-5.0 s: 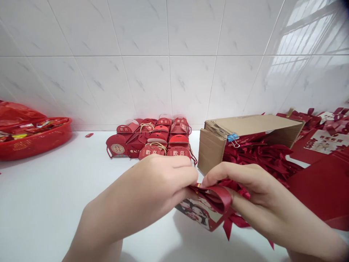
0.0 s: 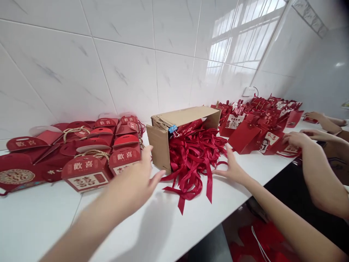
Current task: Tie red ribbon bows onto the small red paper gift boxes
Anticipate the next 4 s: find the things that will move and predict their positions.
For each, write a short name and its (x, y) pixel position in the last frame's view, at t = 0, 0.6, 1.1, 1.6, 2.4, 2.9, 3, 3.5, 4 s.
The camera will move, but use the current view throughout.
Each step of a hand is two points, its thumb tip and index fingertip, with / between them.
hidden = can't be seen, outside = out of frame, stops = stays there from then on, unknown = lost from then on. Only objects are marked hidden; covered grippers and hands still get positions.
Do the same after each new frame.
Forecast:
brown cardboard box: (183, 136) (180, 120) (168, 127) stops
bunch of red satin ribbons: (194, 159) (188, 143) (198, 96) (177, 134) (184, 139) (174, 146) (170, 148) (167, 149) (163, 150)
right hand: (214, 168)/(227, 143) (187, 133)/(189, 130) (211, 81)/(205, 73) (190, 131)/(191, 126) (210, 93)/(207, 92) unknown

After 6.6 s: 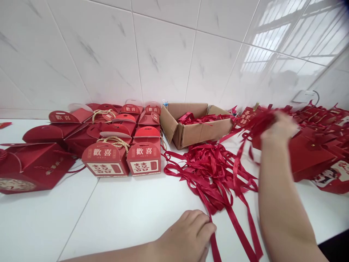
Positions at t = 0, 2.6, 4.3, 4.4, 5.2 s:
bunch of red satin ribbons: hidden (215, 173) (198, 161) (198, 160) (199, 175)
left hand: (205, 248)/(214, 234) (205, 252)/(214, 236) (198, 219)/(191, 192) (194, 192)/(183, 168) (195, 158)/(193, 151)

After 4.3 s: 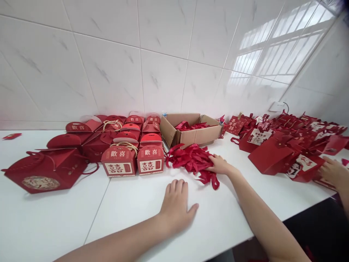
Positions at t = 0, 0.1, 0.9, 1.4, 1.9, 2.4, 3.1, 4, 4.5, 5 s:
bunch of red satin ribbons: (194, 160) (194, 159) (198, 170) (207, 151) (199, 164) (207, 160) stops
red gift box with gold emblem and cord handles: (46, 172) (46, 172) (46, 172) (46, 172) (46, 172) (46, 172) (38, 166) (96, 189) (135, 205) (153, 185)
single red satin ribbon: hidden hidden hidden hidden hidden (181, 176) (181, 176) (179, 185) (178, 186) (183, 170)
left hand: (196, 204)/(189, 185) (192, 184)/(182, 167) (192, 158)/(189, 153) (186, 150)/(189, 141) (215, 206)/(215, 189) (136, 179)/(137, 165) (53, 163)/outside unknown
right hand: (202, 159)/(203, 152) (202, 162)/(197, 157) (200, 173)/(201, 170) (222, 144)/(220, 142) (209, 165)/(199, 161) (205, 163)/(200, 164) (189, 183)/(183, 176) (186, 185)/(185, 189) (182, 184)/(182, 188) (185, 172)/(185, 178)

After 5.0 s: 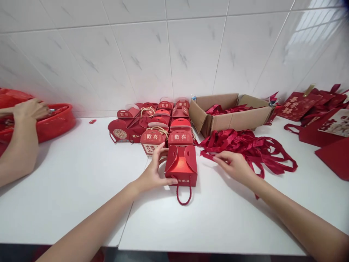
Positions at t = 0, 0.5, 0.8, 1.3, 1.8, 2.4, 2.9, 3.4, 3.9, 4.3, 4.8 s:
single red satin ribbon: (213, 157) (208, 154) (203, 152) (195, 152) (195, 153) (193, 150) (210, 109) (199, 135) (192, 157) (191, 158) (189, 158)
left hand: (177, 184)/(166, 145) (181, 146)/(176, 144) (170, 161)/(172, 160) (178, 155)/(177, 161) (179, 152)/(176, 156) (184, 143)/(185, 148) (183, 131)/(176, 137) (177, 156)/(174, 150) (177, 156)/(172, 149) (179, 157)/(174, 149) (179, 150)/(174, 155)

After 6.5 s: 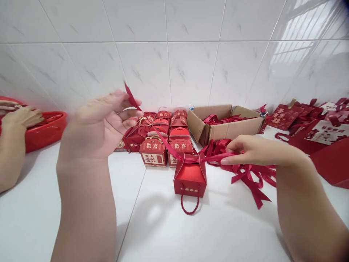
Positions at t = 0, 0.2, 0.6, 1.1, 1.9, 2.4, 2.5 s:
red gift box with gold emblem and cord handles: (190, 178) (190, 178) (191, 179) (188, 190) (186, 198) (187, 202) (186, 202)
single red satin ribbon: (188, 158) (188, 157) (191, 158) (187, 170) (186, 176) (187, 182) (187, 183)
left hand: (126, 94)/(129, 97) (143, 110)/(142, 101) (150, 108)/(141, 99) (145, 106)/(133, 88) (168, 100)/(162, 92) (186, 97)/(177, 98) (187, 97)/(177, 98)
right hand: (222, 162)/(243, 159) (230, 148)/(250, 152) (238, 127)/(243, 122) (257, 159)/(236, 129) (226, 118)/(219, 121) (224, 113)/(217, 113) (228, 113)/(221, 114)

